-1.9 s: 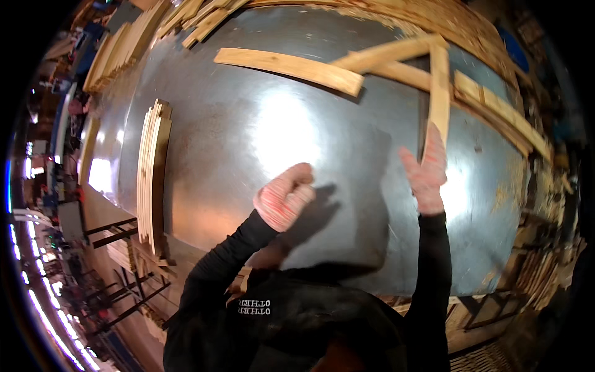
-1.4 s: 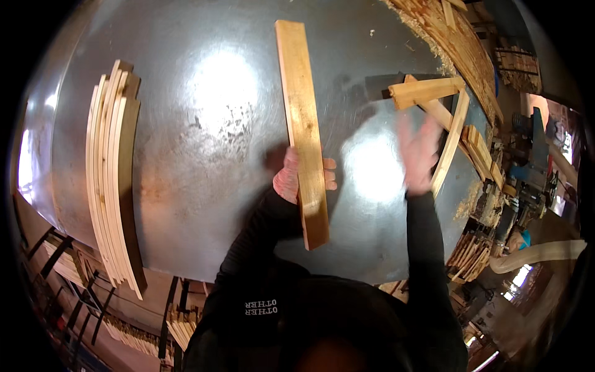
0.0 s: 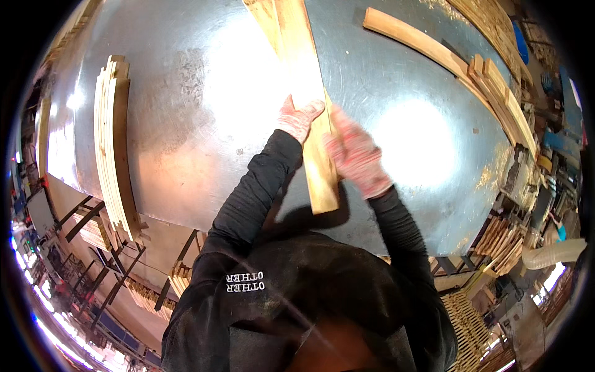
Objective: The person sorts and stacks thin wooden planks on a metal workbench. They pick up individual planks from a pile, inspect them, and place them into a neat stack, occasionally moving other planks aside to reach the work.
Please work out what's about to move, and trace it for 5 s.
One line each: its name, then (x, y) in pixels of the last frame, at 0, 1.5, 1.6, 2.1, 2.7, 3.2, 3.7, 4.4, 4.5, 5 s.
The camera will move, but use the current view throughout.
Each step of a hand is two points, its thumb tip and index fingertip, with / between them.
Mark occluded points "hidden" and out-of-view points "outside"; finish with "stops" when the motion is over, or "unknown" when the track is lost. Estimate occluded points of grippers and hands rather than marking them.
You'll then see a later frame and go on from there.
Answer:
stack of wooden planks: (305, 98) (204, 102) (199, 105) (196, 121) (197, 110) (240, 67) (240, 67) (199, 124) (191, 126) (201, 130)
wooden plank: (432, 48) (344, 86) (341, 86) (303, 60) hidden hidden hidden hidden hidden hidden
bunch of wooden planks: hidden (451, 72) (451, 72) (451, 72) (451, 72) (448, 86) (379, 149) (354, 160) stops
wooden plank: hidden (479, 95) (479, 95) (479, 95) (479, 95) (479, 95) (479, 95) (410, 117) (341, 62) (141, 131)
left hand: (323, 103)/(312, 91) (213, 130)/(191, 116) (205, 143)/(176, 126) (272, 162)/(257, 129) (197, 149)/(168, 130) (433, 70)/(428, 42) (347, 200)/(334, 163) (216, 170)/(174, 158) (216, 169)/(163, 156) (153, 177)/(144, 174)
right hand: (334, 132)/(348, 101) (353, 113)/(341, 113) (352, 118)/(338, 115) (298, 130)/(304, 117) (441, 137)/(456, 148) (459, 95)/(473, 117) (427, 149)/(434, 142) (426, 97)/(420, 77) (366, 116)/(369, 85) (378, 102)/(424, 96)

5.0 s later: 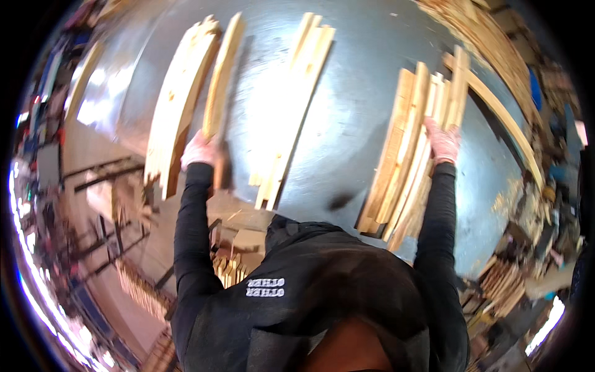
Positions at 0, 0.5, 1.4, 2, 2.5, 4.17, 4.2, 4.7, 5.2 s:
bunch of wooden planks: (407, 149) (407, 149) (407, 149) (407, 149) (429, 157) (436, 155) stops
wooden plank: (219, 93) (216, 113) stops
brown wooden plank: (389, 149) (389, 149) (389, 149) (389, 149) (389, 149) (389, 149) (389, 149) (389, 149) (376, 148)
left hand: (216, 140)/(205, 137) (356, 163)/(351, 140) (350, 93)/(331, 79) (405, 144)/(400, 141) (310, 157)/(294, 133) (311, 148)/(298, 123) (326, 154)/(308, 129) (292, 163)/(288, 157) (359, 169)/(344, 156)
right hand: (425, 116)/(457, 116) (415, 159)/(440, 150) (413, 154)/(443, 148) (429, 181)/(427, 170) (394, 192)/(422, 174) (348, 176)/(353, 161) (347, 176)/(352, 161) (305, 179)/(333, 150) (370, 152)/(377, 140)

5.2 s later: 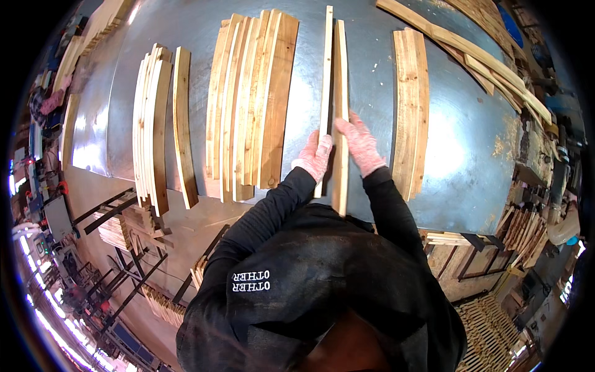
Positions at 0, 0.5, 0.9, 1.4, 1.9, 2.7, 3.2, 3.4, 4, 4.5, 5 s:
wooden plank: (182, 127) (182, 127) (182, 127) (182, 127) (182, 127) (124, 102) (116, 111) (116, 125) stops
brown wooden plank: (341, 116) (335, 106) (341, 153) (323, 76) (198, 106) hidden hidden hidden hidden hidden hidden
wooden plank: hidden hidden hidden hidden hidden (184, 0) (184, 0) (184, 0) outside (303, 55) (334, 103)
pair of wooden planks: hidden hidden hidden hidden hidden outside (232, 19) (247, 15) outside (362, 61) (343, 100)
left hand: (329, 142)/(316, 133) (354, 164)/(327, 124) (313, 130)/(332, 112) (310, 102)/(305, 95) (204, 113)/(199, 107) (135, 166)/(111, 155) (132, 122)/(112, 114) (147, 63)/(135, 51) (161, 34)/(161, 37) (301, 126)/(311, 121) (334, 157)/(333, 150)
right hand: (334, 122)/(344, 109) (334, 130)/(339, 110) (388, 182)/(375, 158) (316, 101)/(328, 79) (207, 119)/(213, 106) (306, 22)/outside (304, 32)/(294, 3) (326, 38)/(323, 7) (367, 29)/outside (387, 114)/(365, 117) (334, 160)/(358, 140)

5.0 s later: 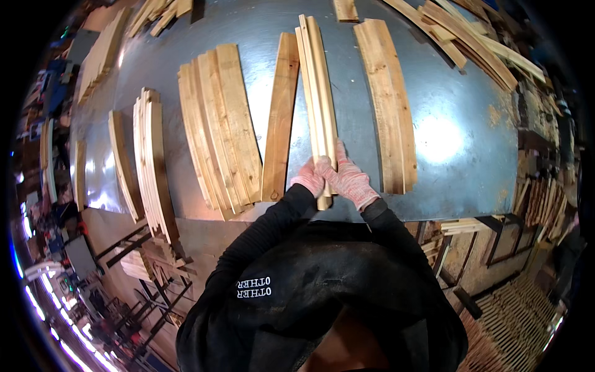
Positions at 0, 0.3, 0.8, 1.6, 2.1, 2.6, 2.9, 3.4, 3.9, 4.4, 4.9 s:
bunch of wooden planks: (390, 104) (390, 104) (390, 104) (389, 99) (352, 120) (246, 118) hidden hidden hidden hidden hidden
wooden plank: (312, 112) (304, 117) (233, 127) hidden hidden hidden hidden hidden hidden hidden hidden
pair of wooden planks: (323, 107) (316, 108) (250, 119) hidden hidden hidden hidden hidden hidden hidden hidden
brown wooden plank: (281, 116) (282, 99) (231, 127) hidden hidden hidden hidden hidden hidden hidden hidden
brown wooden plank: hidden hidden hidden hidden (378, 103) (378, 103) (284, 113) (272, 104) (272, 91) (199, 113) (127, 166)
wooden plank: hidden hidden hidden hidden hidden hidden outside outside (347, 47) (231, 108) (107, 167)
left hand: (324, 164)/(324, 157) (289, 159)/(265, 143) (198, 164)/(191, 169) (325, 141)/(319, 130) (355, 134)/(351, 132) (265, 152)/(241, 146) (275, 152)/(237, 134) (262, 168)/(244, 141) (303, 154)/(270, 135) (249, 174)/(206, 159) (136, 192)/(126, 196)
right hand: (322, 167)/(346, 142) (305, 174)/(329, 138) (247, 191)/(269, 150) (385, 132)/(396, 113) (359, 141)/(362, 137) (353, 119)/(377, 95) (284, 125)/(293, 113) (326, 24)/outside (348, 60)/(366, 43) (241, 102)/(243, 90) (124, 108)/(120, 112)

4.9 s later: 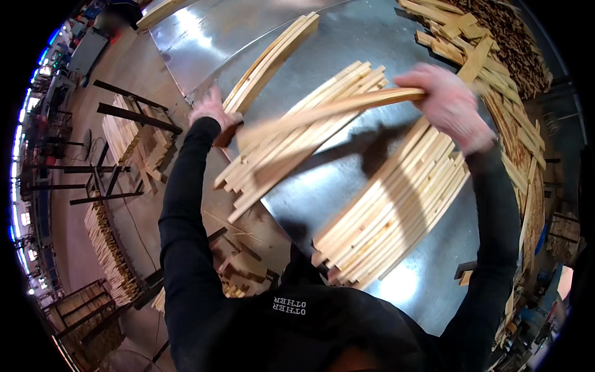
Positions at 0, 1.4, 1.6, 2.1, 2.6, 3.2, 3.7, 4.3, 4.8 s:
stack of wooden planks: (395, 200) (503, 185) (535, 189) (388, 204) (357, 195) (358, 199) (353, 189) (353, 189) (366, 185)
wooden plank: hidden hidden hidden hidden hidden (379, 221) (380, 215) (294, 95) (273, 73)
left hand: (245, 113)/(224, 94) (516, 101)/(521, 105) (534, 112)/(532, 94) (359, 208)/(346, 176) (288, 230)/(267, 210) (286, 242)/(293, 249) (307, 281)/(303, 267) (249, 145)/(232, 130) (248, 120)/(228, 86)
right hand: (414, 95)/(402, 84) (550, 204)/(543, 171) (551, 213)/(552, 189) (396, 237)/(413, 218) (406, 204)/(412, 201) (431, 139)/(443, 127) (471, 125)/(452, 122) (473, 137)/(475, 133) (382, 208)/(394, 202)

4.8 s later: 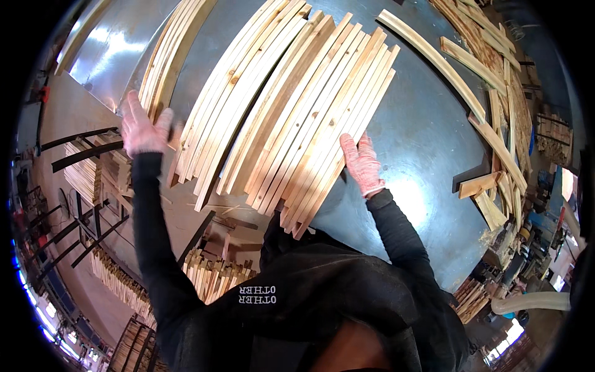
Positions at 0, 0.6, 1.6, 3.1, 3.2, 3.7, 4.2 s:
pale wooden plank: (437, 60) (437, 60) outside (393, 127) (393, 131) (398, 155) (374, 143)
pair of wooden planks: hidden hidden hidden (459, 125) (460, 138) (436, 152) (443, 155)
left hand: (168, 112)/(135, 93) (250, 211)/(240, 209) (183, 171)/(171, 165) (402, 153)/(377, 149) (400, 155)/(375, 151) (395, 192)/(391, 179) (368, 183)/(364, 171)
right hand: (344, 139)/(356, 127) (365, 35)/(376, 15) (395, 30)/(408, 8) (452, 172)/(470, 161) (453, 174)/(473, 160) (423, 195)/(448, 179) (428, 199)/(445, 181)

